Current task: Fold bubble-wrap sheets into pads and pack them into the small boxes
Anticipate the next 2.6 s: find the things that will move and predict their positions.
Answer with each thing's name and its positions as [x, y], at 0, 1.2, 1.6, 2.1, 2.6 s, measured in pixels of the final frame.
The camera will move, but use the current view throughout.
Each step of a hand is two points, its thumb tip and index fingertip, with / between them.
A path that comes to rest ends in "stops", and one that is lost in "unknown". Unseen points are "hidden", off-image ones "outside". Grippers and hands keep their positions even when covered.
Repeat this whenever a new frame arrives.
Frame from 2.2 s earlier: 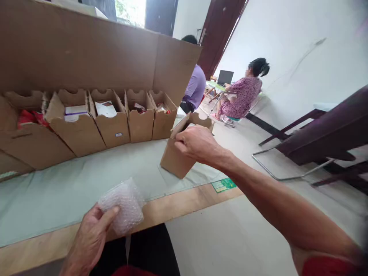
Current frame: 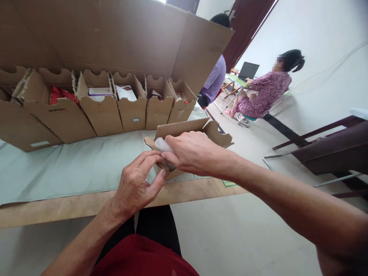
bubble-wrap sheet: [163, 148] [164, 153] [165, 152] [168, 154] [161, 155]
left hand: [161, 167]/[166, 163] [158, 169]/[164, 165] [160, 168]/[166, 162] [160, 172]/[150, 147] [173, 175]/[156, 151]
right hand: [165, 152]/[174, 152] [166, 151]/[170, 154] [168, 156]/[176, 156] [242, 124]/[242, 135] [202, 162]/[204, 148]

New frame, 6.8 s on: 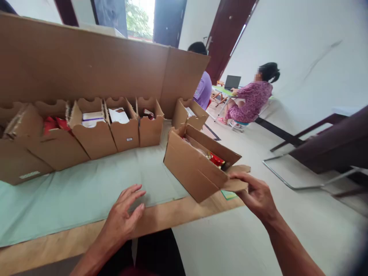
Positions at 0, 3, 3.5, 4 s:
cardboard box with red and yellow snack bag: [198, 163] [178, 147] stops
bubble-wrap sheet: hidden outside outside [101, 222]
left hand: [141, 204]/[146, 193] outside outside unknown

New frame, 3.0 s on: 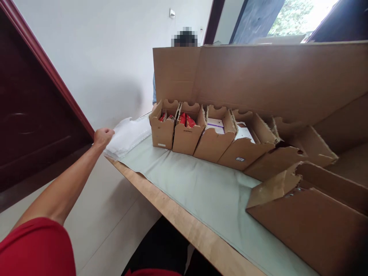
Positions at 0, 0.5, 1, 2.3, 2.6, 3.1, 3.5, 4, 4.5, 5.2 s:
bubble-wrap sheet: [122, 136] [143, 184] [213, 236] [227, 250] [241, 247] [241, 246] [242, 249] [236, 245] [228, 238] [227, 226]
left hand: [120, 129]/[116, 128] [121, 162]/[127, 163] unknown

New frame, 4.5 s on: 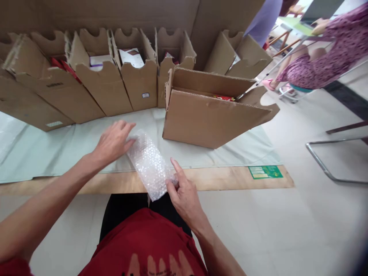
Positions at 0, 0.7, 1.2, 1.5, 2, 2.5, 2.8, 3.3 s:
bubble-wrap sheet: [150, 165] [144, 158] [146, 156] [146, 155] [146, 160] [149, 162] [150, 159] [152, 186]
left hand: [130, 142]/[134, 132] [139, 188]/[148, 182] [136, 174]/[137, 163] [139, 176]/[142, 169] [138, 178]/[140, 174] [139, 165]/[139, 160] [132, 171]/[131, 165] [151, 184]/[156, 176]
right hand: [170, 182]/[170, 161] [162, 181]/[159, 177] [156, 166]/[155, 164] [156, 165]/[154, 157] [154, 172]/[151, 174] [153, 175]/[151, 166] [156, 164]/[150, 161] [158, 191]/[161, 161]

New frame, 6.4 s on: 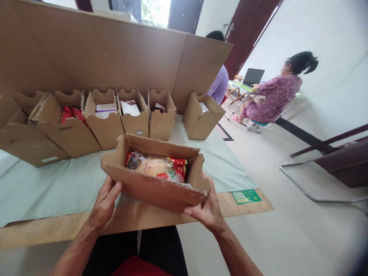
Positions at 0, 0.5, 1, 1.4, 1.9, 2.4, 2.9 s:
cardboard box with red and yellow snack bag: [156, 175] [170, 176] [203, 182] [219, 154] [192, 129] [190, 128] [187, 117]
left hand: [119, 179]/[120, 166] [133, 178]/[135, 164] [161, 174]/[162, 157] [162, 182]/[154, 161] [165, 192]/[166, 169] [165, 195]/[170, 178] [165, 195]/[170, 180]

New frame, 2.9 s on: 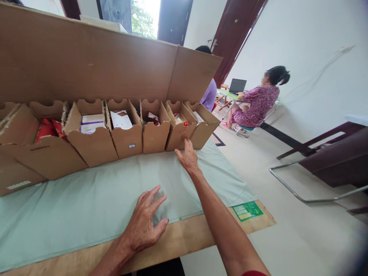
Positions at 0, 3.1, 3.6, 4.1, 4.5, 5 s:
cardboard box with red and yellow snack bag: [180, 126] [170, 118] stops
bubble-wrap sheet: hidden outside outside outside [97, 229] [127, 213]
left hand: [161, 219]/[166, 199] outside outside outside outside/[82, 265] [83, 229]/[91, 210]

